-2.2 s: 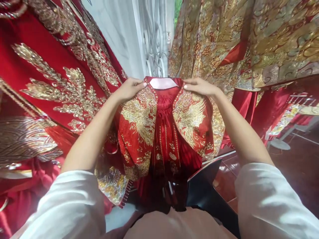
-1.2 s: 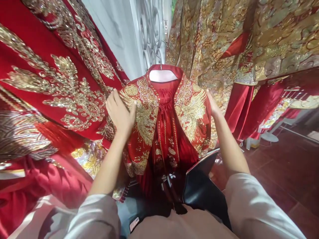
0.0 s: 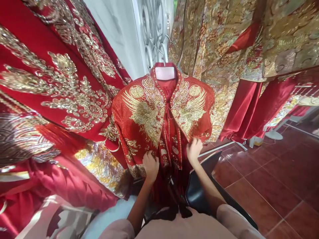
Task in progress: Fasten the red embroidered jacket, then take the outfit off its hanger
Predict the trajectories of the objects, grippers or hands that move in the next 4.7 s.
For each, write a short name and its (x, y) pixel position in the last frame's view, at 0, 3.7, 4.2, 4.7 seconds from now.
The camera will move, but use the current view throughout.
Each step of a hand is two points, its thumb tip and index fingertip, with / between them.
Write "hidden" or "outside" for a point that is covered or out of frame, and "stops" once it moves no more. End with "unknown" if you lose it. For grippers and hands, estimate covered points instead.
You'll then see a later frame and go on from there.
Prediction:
red jacket with gold embroidery: (164, 123) (164, 122) (170, 123) (172, 115)
left hand: (154, 156)/(152, 150) (183, 183)/(177, 190) (185, 177)/(180, 180) (152, 168)/(152, 168)

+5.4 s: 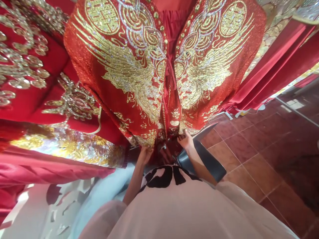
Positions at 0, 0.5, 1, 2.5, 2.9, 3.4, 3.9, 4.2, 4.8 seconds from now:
red jacket with gold embroidery: (168, 80) (168, 81) (168, 81) (167, 80) (167, 80) (167, 86) (163, 87) (163, 87) (165, 84)
left hand: (150, 146)/(148, 145) (157, 145)/(154, 143) (164, 144)/(161, 139) (163, 141)/(161, 141) (164, 142)/(161, 143) (165, 141)/(162, 140) (168, 140)/(164, 138) (167, 139)/(164, 137) (146, 124)/(149, 121)
right hand: (184, 131)/(184, 133) (172, 143)/(175, 139) (167, 147)/(170, 142) (163, 142)/(164, 145) (163, 142)/(163, 146) (164, 124)/(163, 128) (172, 82)/(173, 77) (180, 59)/(183, 54) (251, 20)/(241, 21)

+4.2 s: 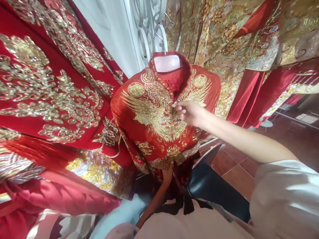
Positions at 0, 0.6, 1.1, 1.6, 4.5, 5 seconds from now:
red jacket with gold embroidery: (167, 116) (169, 115) (174, 118) (172, 122) hidden (216, 140)
left hand: (174, 161)/(171, 160) (156, 146)/(157, 144) (145, 70)/(140, 69) (137, 70)/(133, 85) unknown
right hand: (176, 102)/(177, 101) (216, 78)/(212, 76) (206, 73)/(204, 81) (187, 63)/(197, 73) unknown

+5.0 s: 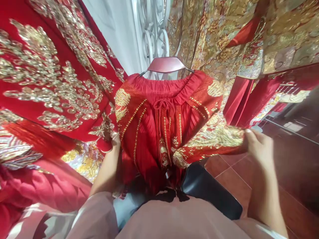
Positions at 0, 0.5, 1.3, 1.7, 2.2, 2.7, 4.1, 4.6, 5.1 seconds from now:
red jacket with gold embroidery: (209, 139) (216, 176) (205, 168) stops
red pleated skirt with gold trim: (162, 129) (162, 129) (164, 128) (165, 129) (168, 130) (166, 131) (168, 131) (164, 131) (165, 146)
right hand: (248, 133)/(244, 137) (228, 167)/(229, 171) (180, 108)/(174, 98) (176, 109)/(170, 98) (168, 129)/(165, 128) (181, 124)/(179, 125) (187, 91)/(191, 88) (213, 76)/(210, 75) (204, 102)/(201, 98)

